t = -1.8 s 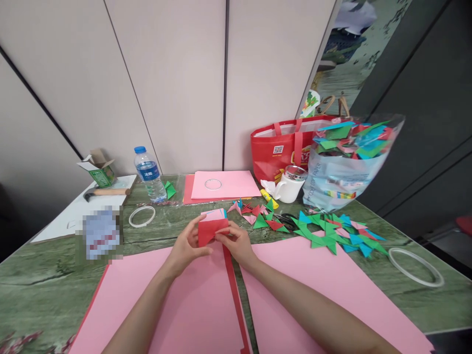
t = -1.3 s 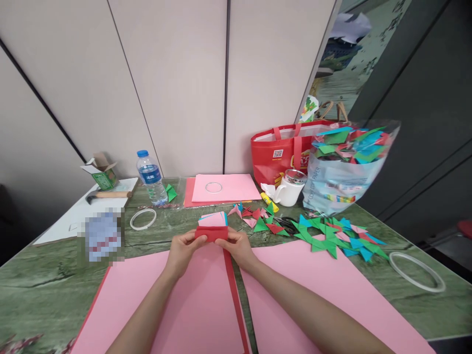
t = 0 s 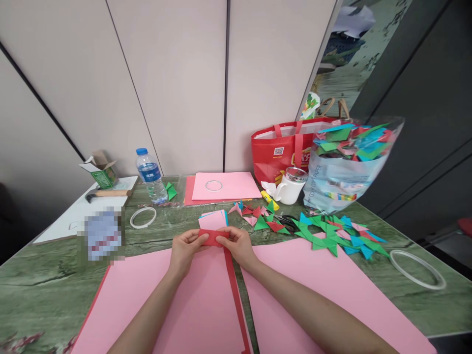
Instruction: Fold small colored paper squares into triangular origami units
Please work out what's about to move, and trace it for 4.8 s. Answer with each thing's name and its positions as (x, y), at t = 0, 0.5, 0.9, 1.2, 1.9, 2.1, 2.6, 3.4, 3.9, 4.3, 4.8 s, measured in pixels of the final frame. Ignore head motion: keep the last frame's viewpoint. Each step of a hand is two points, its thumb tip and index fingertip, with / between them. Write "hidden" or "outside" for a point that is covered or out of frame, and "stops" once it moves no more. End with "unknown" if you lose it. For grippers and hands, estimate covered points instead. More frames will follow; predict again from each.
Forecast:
left hand: (208, 235)/(208, 232) (210, 236)/(209, 234) (212, 238)/(211, 235) (211, 238)/(211, 235) (215, 241)/(214, 237) (216, 245)/(216, 242) (218, 246)/(216, 244) (219, 249)/(220, 236) (216, 244)/(214, 231) (216, 245)/(215, 233) (213, 245)/(210, 228)
right hand: (218, 238)/(216, 234) (217, 239)/(215, 232) (218, 237)/(216, 237) (218, 237)/(216, 238) (218, 237)/(217, 240) (217, 239)/(216, 242) (218, 238)/(216, 241) (217, 238)/(220, 239) (216, 245)/(219, 226) stops

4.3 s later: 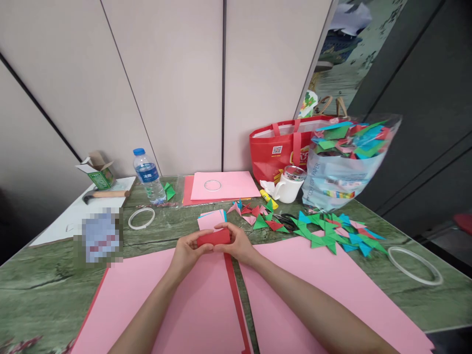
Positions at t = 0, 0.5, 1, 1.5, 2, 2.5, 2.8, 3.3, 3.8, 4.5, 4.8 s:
red paper square: (214, 237) (209, 236) (204, 235) (212, 240) (213, 235) (209, 233) (207, 230) (207, 229) (213, 235) (207, 233) (208, 237)
left hand: (215, 245)/(214, 233) (211, 245)/(209, 228) (206, 241)/(203, 226) (209, 247)/(209, 227) (208, 242)/(204, 224) (202, 239)/(201, 226) (201, 237)/(199, 223) (199, 235)/(198, 221) (202, 244)/(211, 231) (197, 234)/(198, 224) (197, 237)/(208, 225)
right hand: (215, 249)/(215, 228) (218, 247)/(213, 232) (217, 243)/(217, 223) (215, 246)/(214, 231) (217, 241)/(218, 226) (222, 237)/(220, 224) (221, 233)/(222, 222) (220, 235)/(220, 222) (217, 237)/(219, 233) (225, 227)/(222, 230) (218, 239)/(219, 236)

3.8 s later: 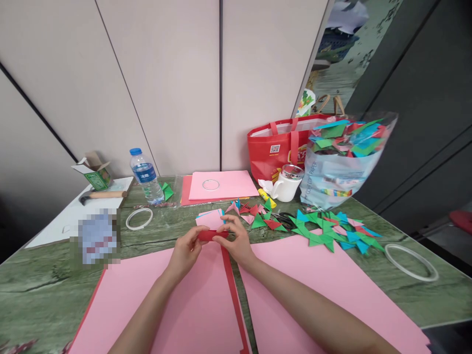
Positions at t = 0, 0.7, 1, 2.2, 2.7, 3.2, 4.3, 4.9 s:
left hand: (200, 244)/(209, 231) (194, 234)/(196, 224) (195, 237)/(206, 225) (209, 247)/(212, 242) (209, 245)/(207, 226) (210, 238)/(191, 212) (210, 238)/(199, 219) (211, 242)/(211, 238)
right hand: (215, 237)/(217, 233) (222, 227)/(220, 229) (216, 239)/(217, 236) (218, 234)/(214, 229) (212, 249)/(212, 226) stops

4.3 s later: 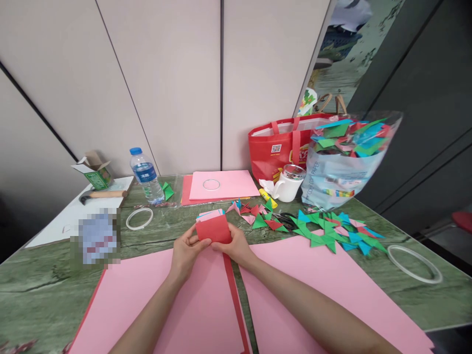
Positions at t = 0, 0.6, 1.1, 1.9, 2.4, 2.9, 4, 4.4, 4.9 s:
left hand: (211, 239)/(199, 219) (212, 243)/(212, 239) (211, 242)/(210, 240) (204, 233)/(194, 212) (201, 232)/(203, 226) (210, 238)/(210, 228) (215, 242)/(213, 233) (209, 238)/(212, 230) (215, 242)/(214, 230)
right hand: (213, 245)/(216, 229) (213, 248)/(215, 231) (216, 246)/(216, 232) (219, 235)/(223, 236) (214, 248)/(209, 240) (217, 235)/(222, 235) (217, 235)/(221, 237) stops

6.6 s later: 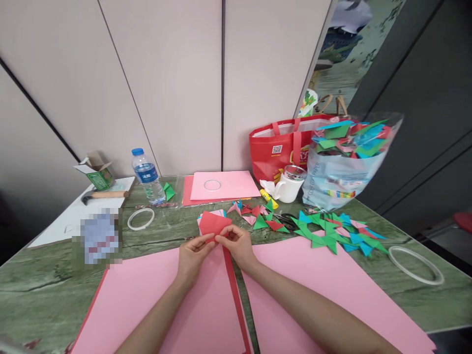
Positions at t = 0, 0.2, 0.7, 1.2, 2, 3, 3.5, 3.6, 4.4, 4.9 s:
red paper square: (214, 225) (214, 225) (214, 228) (214, 228) (217, 240) (213, 232) stops
left hand: (216, 244)/(214, 235) (216, 244)/(214, 235) (215, 244)/(213, 237) (214, 245)/(212, 238) (213, 254)/(211, 252) (208, 238)/(206, 227) (215, 244)/(212, 229) (215, 244)/(212, 229) (217, 243)/(214, 234) (210, 238)/(213, 230)
right hand: (217, 237)/(221, 237) (217, 238)/(222, 236) (219, 244)/(223, 231) (221, 244)/(223, 218) (221, 240)/(218, 236) (215, 250)/(213, 242) (218, 240)/(224, 237) (217, 241)/(224, 237) (217, 239)/(222, 238) (217, 241)/(221, 233)

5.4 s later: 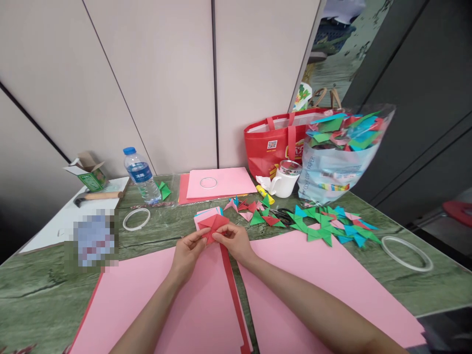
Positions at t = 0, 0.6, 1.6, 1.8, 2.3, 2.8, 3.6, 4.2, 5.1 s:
red paper square: (212, 226) (211, 226) (213, 243) (210, 238) (204, 234) (206, 233) (206, 232) (207, 227) (205, 226)
left hand: (208, 239)/(210, 229) (212, 242)/(209, 231) (204, 250)/(202, 249) (202, 237)/(202, 229) (200, 234)/(200, 226) (202, 236)/(204, 227) (203, 239)/(205, 224) (208, 239)/(205, 225) (209, 239)/(205, 226)
right hand: (214, 235)/(216, 235) (213, 235)/(221, 234) (218, 235)/(215, 234) (217, 237)/(213, 234) (221, 243)/(210, 237) (212, 248)/(212, 239) (210, 247)/(211, 244) (213, 237)/(217, 237) (214, 235)/(214, 235)

